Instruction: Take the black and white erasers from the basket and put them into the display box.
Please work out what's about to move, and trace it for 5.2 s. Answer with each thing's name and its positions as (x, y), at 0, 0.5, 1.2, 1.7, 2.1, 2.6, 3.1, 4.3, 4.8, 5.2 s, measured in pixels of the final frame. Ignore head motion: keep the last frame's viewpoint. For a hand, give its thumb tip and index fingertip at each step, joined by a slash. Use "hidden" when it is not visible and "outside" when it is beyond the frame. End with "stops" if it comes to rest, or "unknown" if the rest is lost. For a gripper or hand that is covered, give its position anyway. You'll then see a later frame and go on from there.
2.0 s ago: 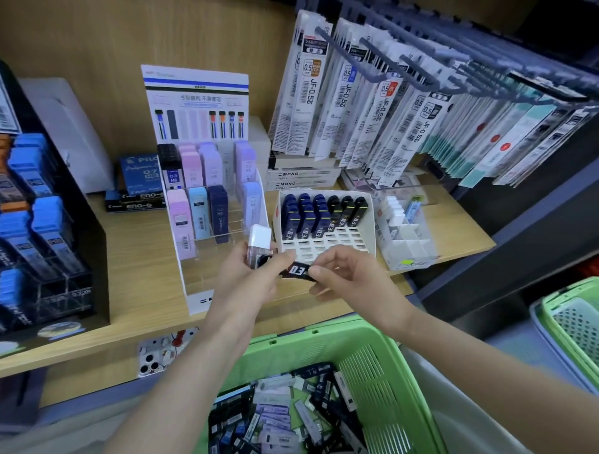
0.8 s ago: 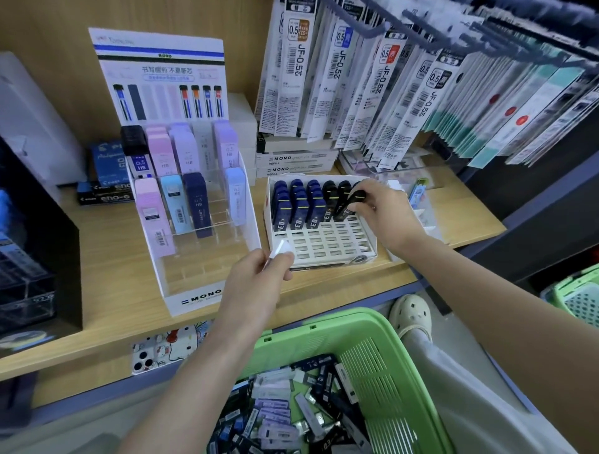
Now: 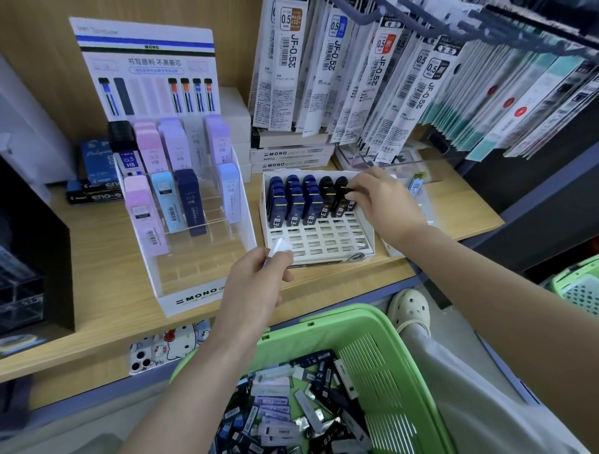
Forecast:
black 0.3 lead case: (344, 201) (354, 194) stops
clear case with white cap: (276, 250) (290, 271) (381, 265) (436, 198) (409, 200) (400, 210) stops
second black 0.3 lead case: hidden hidden hidden hidden hidden hidden hidden (299, 397) (295, 398) (307, 382)
left hand: (289, 251)/(290, 263) (290, 259)/(298, 268) (348, 283)/(350, 281) (392, 242)/(410, 215) (372, 236)/(391, 220) (372, 235)/(388, 221) (340, 389)/(335, 382) (283, 444)/(285, 434) (264, 415)/(260, 414) (279, 398)/(288, 425)
right hand: (352, 187)/(351, 182) (311, 232)/(302, 227) (396, 257)/(392, 253) (443, 186)/(448, 181) (413, 188)/(414, 181) (406, 196)/(399, 188) (380, 335)/(376, 329) (302, 421)/(318, 402) (284, 417)/(298, 422) (299, 391)/(306, 409)

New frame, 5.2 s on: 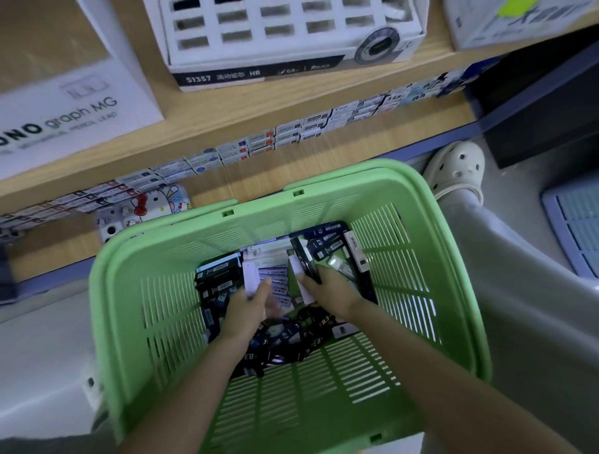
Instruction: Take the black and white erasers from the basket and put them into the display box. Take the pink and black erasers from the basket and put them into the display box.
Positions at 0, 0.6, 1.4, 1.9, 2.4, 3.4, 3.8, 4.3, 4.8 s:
second clear case with white cap: hidden (300, 249) (363, 230) outside outside outside stops
second black 0.3 lead case: (305, 260) (289, 252) (164, 255) (245, 109) (343, 109) (262, 30) outside outside outside
lavender lead case: (251, 278) (211, 265) outside outside outside outside outside outside outside
pinkish purple lead case: (300, 279) (276, 297) (136, 355) (202, 215) (299, 198) (255, 161) (233, 176) (241, 153) (250, 148)
left hand: (271, 276)/(281, 303) (247, 264)/(263, 280) (94, 170)/(96, 191) outside outside/(313, 15) outside outside outside outside
right hand: (295, 270)/(304, 287) (279, 272)/(290, 277) (358, 222)/(347, 269) outside outside (302, 92)/(300, 70) outside outside outside

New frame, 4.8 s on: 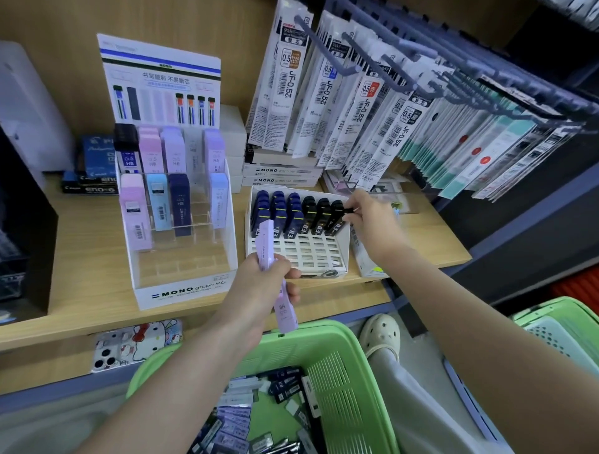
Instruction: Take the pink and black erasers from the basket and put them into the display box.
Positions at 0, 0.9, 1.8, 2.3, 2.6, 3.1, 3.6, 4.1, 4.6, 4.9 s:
lavender lead case: (265, 245) (240, 234) (241, 239) (217, 200) (217, 199) (204, 200) (186, 200) (186, 200) hidden hidden
pinkish purple lead case: (285, 311) (280, 284) (173, 236) (107, 240) (94, 237) (139, 263) (183, 253) (197, 299) (226, 190) (219, 200)
second lavender lead case: hidden hidden (162, 234) (94, 241) (79, 239) (101, 233) (120, 249) (156, 250) (143, 235) (144, 236)
left hand: (287, 261)/(291, 258) (267, 237)/(275, 236) (204, 240)/(213, 245) (128, 248)/(138, 258) (117, 243)/(123, 257) (134, 236)/(152, 261) (155, 261)/(169, 272) (184, 256)/(177, 259) (145, 229)/(149, 247) (141, 234)/(148, 242)
right hand: (349, 214)/(347, 207) (275, 278)/(275, 281) (249, 231)/(257, 218) (233, 182)/(224, 180) (221, 189)/(218, 183) (163, 208)/(155, 189) (199, 236)/(203, 219) (171, 288)/(175, 283) (234, 172)/(235, 163) (225, 186)/(216, 182)

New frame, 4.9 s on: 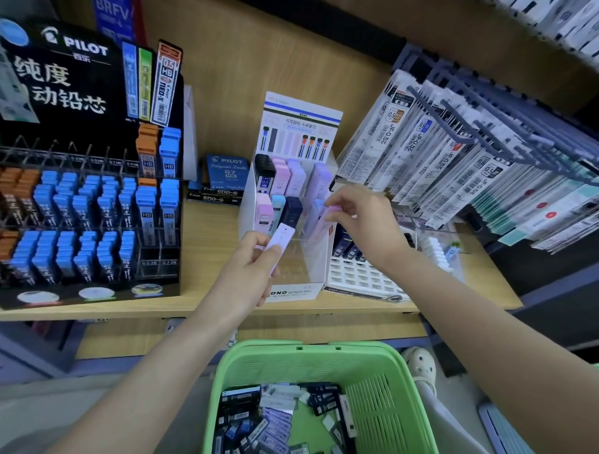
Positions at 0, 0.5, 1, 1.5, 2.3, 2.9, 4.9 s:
second lavender lead case: (278, 244) (283, 243) (288, 268) (309, 268) (344, 225) (318, 227) hidden
left hand: (276, 242)/(280, 249) (282, 243)/(287, 243) (303, 269)/(309, 268) (312, 262)/(314, 255) (318, 256)/(323, 230) (297, 272)/(295, 244) outside
right hand: (330, 211)/(324, 207) (324, 217)/(324, 211) (303, 249)/(295, 273) (310, 290)/(316, 282) (366, 216)/(366, 217) (329, 221)/(329, 210) outside/(316, 445)

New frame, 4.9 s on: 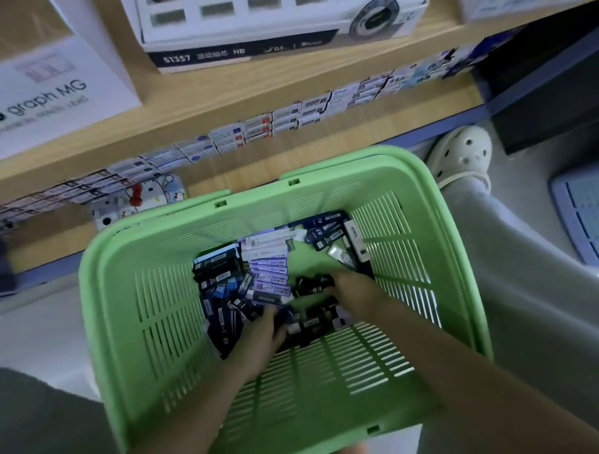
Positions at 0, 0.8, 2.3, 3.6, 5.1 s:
navy blue lead case: hidden (263, 311) (259, 316) (113, 266) (404, 21)
bunch of black and blue lead cases: (280, 317) (250, 265) (220, 261) hidden outside
left hand: (285, 322)/(282, 314) (265, 262)/(265, 265) (259, 254)/(254, 260) unknown
right hand: (333, 289)/(324, 276) (288, 275)/(281, 264) (282, 266)/(279, 278) unknown

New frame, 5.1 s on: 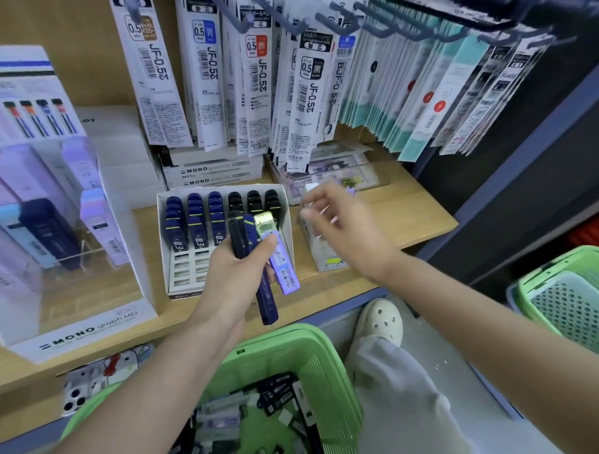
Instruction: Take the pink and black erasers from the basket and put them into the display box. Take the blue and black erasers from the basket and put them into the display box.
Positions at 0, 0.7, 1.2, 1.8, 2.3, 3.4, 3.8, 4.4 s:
second purple case with gold cap: (278, 255) (357, 205) (351, 195) (347, 196) (354, 191) hidden hidden hidden
third purple case with gold cap: hidden (279, 259) (285, 254) (292, 260) (302, 269) (350, 196) stops
navy blue lead case: (266, 298) (263, 308) (269, 301) (274, 305) (274, 312) (271, 312) (284, 294) (270, 262)
bunch of black and blue lead cases: (243, 236) (246, 239) (254, 236) (262, 241) (274, 242) (265, 245) (251, 242) (211, 264)
left hand: (272, 228)/(273, 236) (275, 235)/(273, 239) (283, 232)/(279, 235) (290, 241)/(286, 244) (307, 247)/(296, 248) (290, 245)/(284, 247) (275, 224)/(280, 242) (233, 234)/(245, 254)
right hand: (300, 211)/(302, 201) (355, 186)/(354, 196) (361, 182)/(352, 175) (355, 184)/(353, 174) (302, 239)/(300, 232) (356, 189)/(355, 184) (331, 191)/(332, 189) (262, 272)/(271, 267)

